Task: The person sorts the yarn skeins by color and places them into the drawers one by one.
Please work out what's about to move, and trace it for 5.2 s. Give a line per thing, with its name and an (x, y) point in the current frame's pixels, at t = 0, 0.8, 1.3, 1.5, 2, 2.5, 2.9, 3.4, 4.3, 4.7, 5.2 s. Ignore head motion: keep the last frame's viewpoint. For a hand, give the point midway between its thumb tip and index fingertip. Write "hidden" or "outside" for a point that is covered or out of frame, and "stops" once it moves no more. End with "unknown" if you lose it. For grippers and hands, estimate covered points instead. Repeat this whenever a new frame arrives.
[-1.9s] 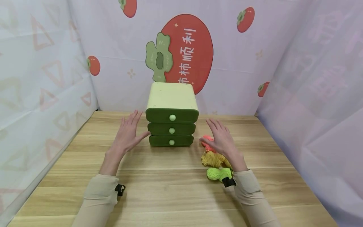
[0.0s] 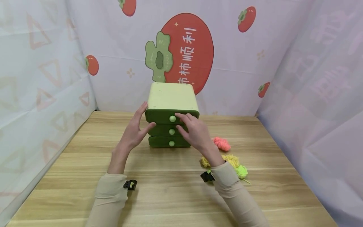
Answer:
dark green drawer with round knob: (172, 116) (172, 117) (172, 118) (172, 119) (173, 122) (173, 124) (173, 126) (173, 127) stops
right hand: (175, 121) (171, 121) (172, 123) (172, 124) (172, 128) (172, 132) (172, 134) (172, 137) (172, 140) (180, 141) (195, 140)

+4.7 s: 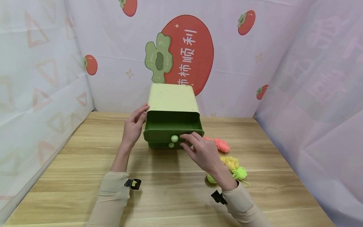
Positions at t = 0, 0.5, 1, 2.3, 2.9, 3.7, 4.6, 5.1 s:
right hand: (181, 142) (196, 141) (209, 133) (208, 137) (209, 146) (210, 149) (213, 143) (213, 139)

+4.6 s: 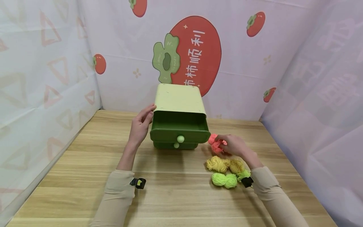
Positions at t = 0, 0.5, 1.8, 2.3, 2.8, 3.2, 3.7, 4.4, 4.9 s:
plump coral pink yarn skein: (216, 144) (217, 139) (215, 120) (206, 115) (194, 114) (182, 113) (174, 114) (171, 116) (163, 121)
right hand: (218, 145) (218, 140) (218, 123) (209, 118) (196, 117) (185, 116) (176, 118) (173, 119) (171, 121)

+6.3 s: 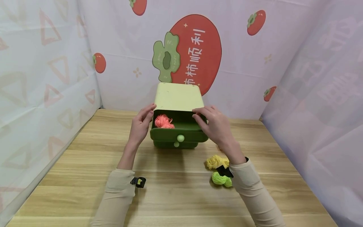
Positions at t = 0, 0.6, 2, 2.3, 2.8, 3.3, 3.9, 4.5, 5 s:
small coral pink yarn skein: (225, 147) (225, 147) (225, 147) (225, 147) (225, 147) (225, 145) (226, 146) (226, 143) (226, 133)
right hand: (193, 115) (211, 116) (222, 131) (223, 136) (225, 143) (226, 146) (226, 147) (227, 144) (225, 134)

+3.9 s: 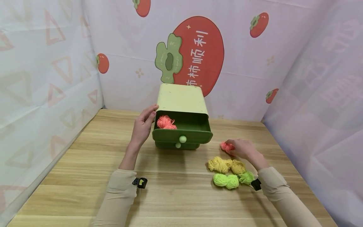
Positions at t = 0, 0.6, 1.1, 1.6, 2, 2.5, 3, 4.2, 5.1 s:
small coral pink yarn skein: (229, 148) (229, 145) (228, 134) (226, 129) (224, 126) (220, 123) (212, 117) (196, 116) (193, 117)
right hand: (228, 148) (229, 145) (227, 136) (225, 130) (223, 128) (219, 125) (211, 121) (196, 119) (193, 119)

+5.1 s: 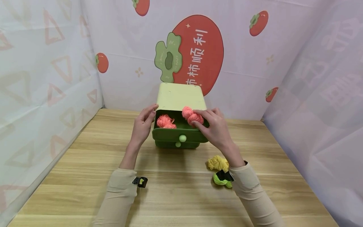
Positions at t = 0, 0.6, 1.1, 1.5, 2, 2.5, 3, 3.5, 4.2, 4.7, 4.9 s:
dark green drawer with round knob: (182, 131) (182, 131) (182, 131) (182, 131) (182, 131) (182, 131) (183, 130) (183, 128) (183, 124) (182, 120) (181, 118)
small coral pink yarn skein: (192, 117) (184, 125) (184, 125) (184, 125) (184, 125) (184, 125) (184, 125) (184, 125) (184, 125) hidden hidden
right hand: (193, 118) (193, 118) (196, 120) (195, 124) (190, 133) (183, 141) (180, 142) (181, 138) (181, 131) (180, 125) (180, 123)

